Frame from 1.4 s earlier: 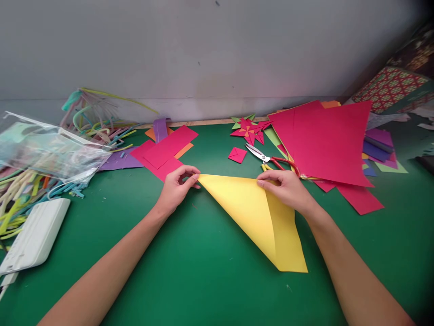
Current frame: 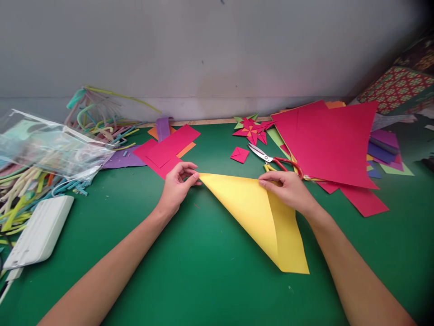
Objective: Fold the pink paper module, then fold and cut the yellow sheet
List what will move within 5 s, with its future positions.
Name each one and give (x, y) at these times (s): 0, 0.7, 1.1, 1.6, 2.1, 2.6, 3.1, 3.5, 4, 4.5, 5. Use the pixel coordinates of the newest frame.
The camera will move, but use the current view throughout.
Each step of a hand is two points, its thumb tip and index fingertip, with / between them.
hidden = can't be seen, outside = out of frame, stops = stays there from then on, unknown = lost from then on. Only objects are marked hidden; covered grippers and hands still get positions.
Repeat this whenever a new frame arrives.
left hand: (201, 174)/(197, 168) (200, 174)/(197, 167) (200, 173)/(197, 166) (199, 174)/(197, 165) (199, 173)/(203, 174) stops

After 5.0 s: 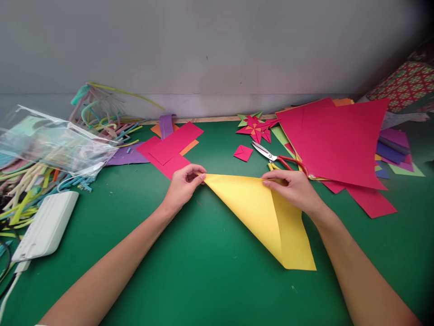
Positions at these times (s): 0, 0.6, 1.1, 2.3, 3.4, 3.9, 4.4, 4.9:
yellow paper sheet: (268, 212) (268, 212) (270, 211) (271, 211) (272, 205) (270, 202) (265, 201) (262, 199)
right hand: (264, 181)/(261, 181) (264, 181)/(261, 181) (264, 180)/(262, 180) (266, 179)/(261, 175) (274, 175)/(268, 174) (276, 175)/(268, 179) (276, 179)/(268, 181) (276, 180)/(268, 181)

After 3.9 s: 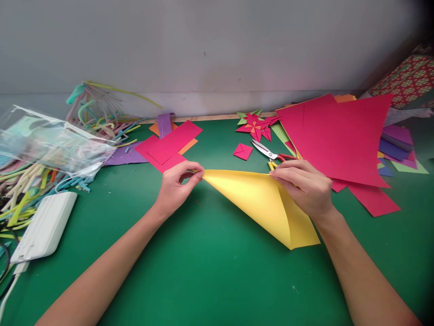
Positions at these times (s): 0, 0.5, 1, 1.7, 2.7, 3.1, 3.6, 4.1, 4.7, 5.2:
yellow paper sheet: (271, 201) (266, 200) (263, 199) (265, 198) (269, 198) (267, 197) (267, 196) (265, 195) (263, 192) (262, 191)
left hand: (203, 174)/(203, 171) (206, 175)/(208, 176) (199, 175)/(204, 179) (202, 175)/(207, 178) (205, 171)/(201, 175) (203, 169)/(199, 173) (203, 169)/(200, 172) (200, 166)/(199, 170) (197, 169)/(198, 168) (196, 166)/(194, 166)
right hand: (277, 174)/(268, 178) (276, 178)/(268, 180) (276, 179)/(268, 180) (279, 176)/(270, 177) (275, 171)/(269, 170) (275, 170)/(269, 169) (276, 171)/(269, 169) (275, 170)/(269, 169) (285, 167)/(282, 165) (286, 168)/(282, 165)

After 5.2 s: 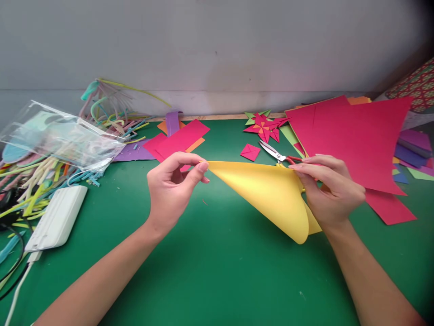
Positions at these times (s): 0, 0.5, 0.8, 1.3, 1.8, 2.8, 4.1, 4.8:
yellow paper sheet: (275, 193) (273, 193) (273, 193) (273, 193) (271, 194) (266, 232) (265, 226) (266, 226)
left hand: (208, 165)/(206, 164) (205, 162)/(204, 164) (207, 164)/(206, 163) (209, 165)/(207, 164) (205, 163)/(203, 165) (231, 193)/(230, 200) (229, 190)/(236, 191) (229, 189)/(236, 190)
right hand: (298, 170)/(295, 167) (299, 170)/(294, 165) (297, 169)/(295, 167) (299, 171)/(295, 167) (292, 172)/(289, 171) (259, 193)/(257, 195) (260, 190)/(253, 189) (260, 189)/(254, 189)

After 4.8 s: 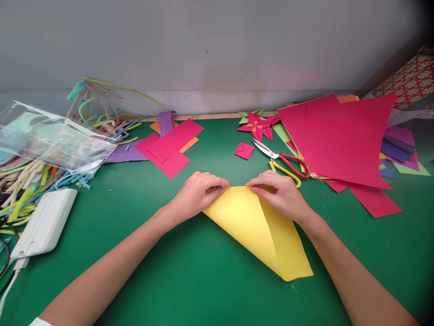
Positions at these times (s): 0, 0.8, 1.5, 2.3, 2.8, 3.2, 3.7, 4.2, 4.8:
yellow paper sheet: (258, 224) (256, 224) (257, 226) (252, 192) (250, 190) stops
left hand: (222, 188)/(229, 189) (220, 188)/(221, 193) (224, 189)/(223, 195) (221, 163)/(221, 168) stops
right hand: (253, 187)/(247, 187) (251, 187)/(249, 190) (249, 188)/(247, 192) (227, 187)/(218, 178) (234, 200)/(222, 186) (241, 234)/(225, 205) (247, 254)/(230, 216) (269, 292)/(248, 239) (281, 204)/(264, 190)

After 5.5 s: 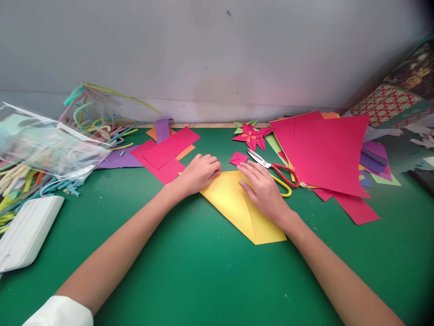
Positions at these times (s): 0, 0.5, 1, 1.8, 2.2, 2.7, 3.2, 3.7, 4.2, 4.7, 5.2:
yellow paper sheet: (243, 200) (243, 211) (242, 215) (245, 216) (246, 216) (245, 216) (252, 213) (259, 208) (259, 207) (260, 205) (260, 204)
left hand: (220, 171)/(216, 175) (222, 174)/(224, 180) (227, 178)/(231, 184) (228, 181)/(232, 186) (228, 182)/(231, 187) (228, 182)/(232, 187) (220, 180)/(220, 186) (213, 178)/(209, 182) (214, 178)/(209, 182) (214, 173)/(209, 177) (214, 170)/(213, 171)
right hand: (241, 182)/(235, 168) (248, 182)/(248, 186) (248, 185)/(248, 187) (249, 184)/(248, 188) (249, 184)/(248, 189) (248, 184)/(248, 188) (253, 181)/(254, 185) (259, 178)/(261, 181) (259, 178)/(261, 181) (262, 176)/(263, 180) (263, 175)/(264, 179)

